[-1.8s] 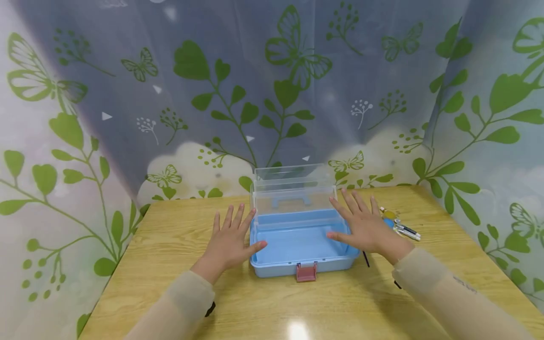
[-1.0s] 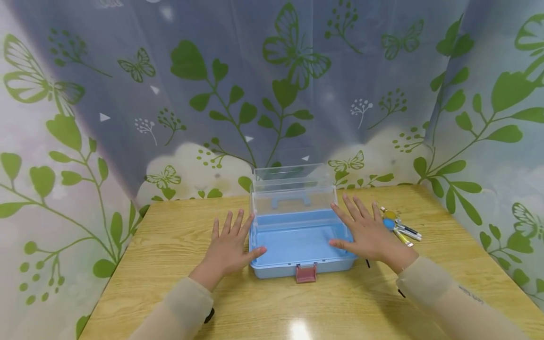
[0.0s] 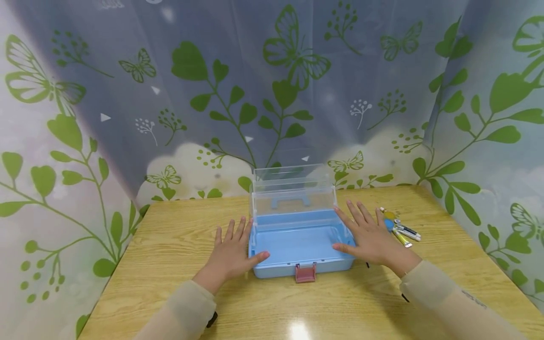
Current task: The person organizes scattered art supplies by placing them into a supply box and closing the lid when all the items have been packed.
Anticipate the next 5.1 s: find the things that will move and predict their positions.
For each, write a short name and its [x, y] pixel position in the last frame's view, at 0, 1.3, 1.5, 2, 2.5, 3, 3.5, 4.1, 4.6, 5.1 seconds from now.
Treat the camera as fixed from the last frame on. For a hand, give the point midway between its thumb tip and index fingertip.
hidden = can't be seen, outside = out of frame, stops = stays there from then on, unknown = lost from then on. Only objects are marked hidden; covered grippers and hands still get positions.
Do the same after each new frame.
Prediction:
right hand: [331, 223] [347, 218] [351, 219] [356, 218] [361, 220] [369, 225] [375, 231] [379, 236] [380, 239] [381, 242]

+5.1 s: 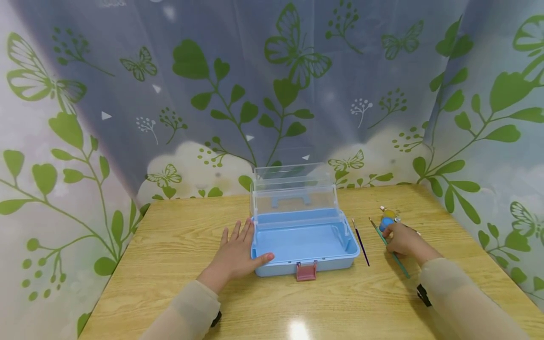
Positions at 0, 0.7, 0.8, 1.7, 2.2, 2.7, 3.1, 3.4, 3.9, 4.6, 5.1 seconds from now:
teal paintbrush: [390, 249] [391, 250] [392, 249] [389, 232] [376, 222] [360, 216] [341, 210] [330, 214] [316, 227] [307, 243] [302, 248]
right hand: [381, 240] [380, 241] [381, 241] [377, 224] [368, 216] [352, 211] [335, 208] [326, 213] [313, 225] [308, 240] [307, 245]

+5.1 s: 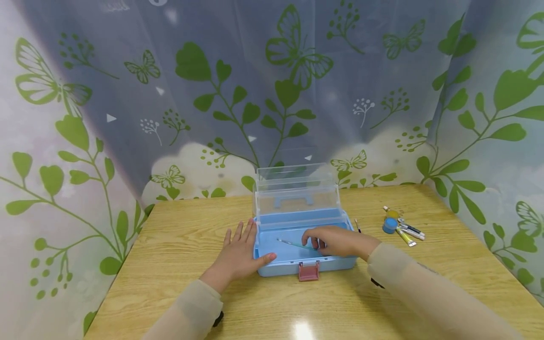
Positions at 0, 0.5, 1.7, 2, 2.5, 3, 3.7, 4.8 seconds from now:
dark purple paintbrush: [359, 229] [359, 229] [359, 229] [359, 229] [359, 229] [359, 229] [359, 229] [364, 244]
right hand: [309, 245] [310, 250] [312, 245] [315, 239] [326, 230] [339, 217] [349, 213] [359, 230]

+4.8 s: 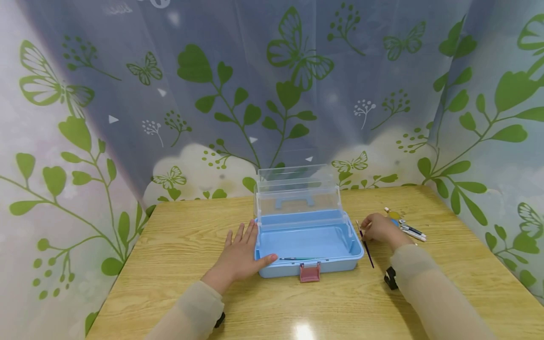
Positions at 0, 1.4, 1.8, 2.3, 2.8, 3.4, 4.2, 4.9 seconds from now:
dark purple paintbrush: [366, 245] [374, 239] [375, 235] [369, 220] [354, 214] [335, 212] [315, 231] [308, 243]
right hand: [360, 231] [361, 226] [364, 221] [357, 205] [346, 200] [328, 203] [307, 222] [298, 238]

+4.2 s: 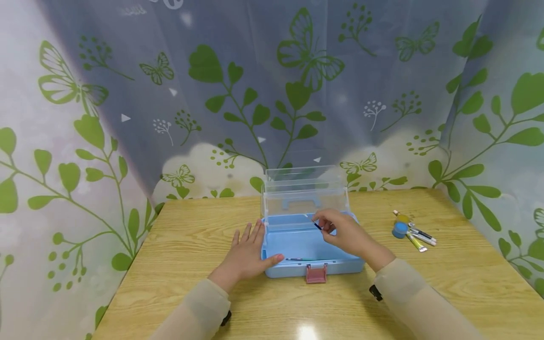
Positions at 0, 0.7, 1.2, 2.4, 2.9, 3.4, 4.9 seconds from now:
dark purple paintbrush: [324, 232] [315, 244] [315, 249] [314, 254] stops
right hand: [315, 223] [305, 239] [304, 245] [307, 247] [311, 244] [319, 238] [364, 223]

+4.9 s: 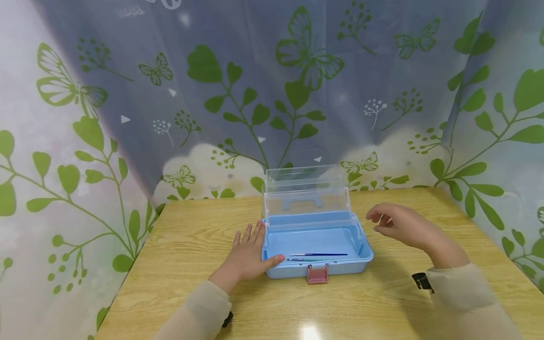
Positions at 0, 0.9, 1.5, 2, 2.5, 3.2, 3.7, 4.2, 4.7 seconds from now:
yellow paint tube: [419, 243] [419, 243] [419, 243] [419, 243] [418, 242] [420, 244] [424, 242] [418, 229] [404, 214]
right hand: [365, 223] [396, 228] [403, 228] [404, 229] [404, 232] [407, 236] [411, 234] [405, 221] [390, 209]

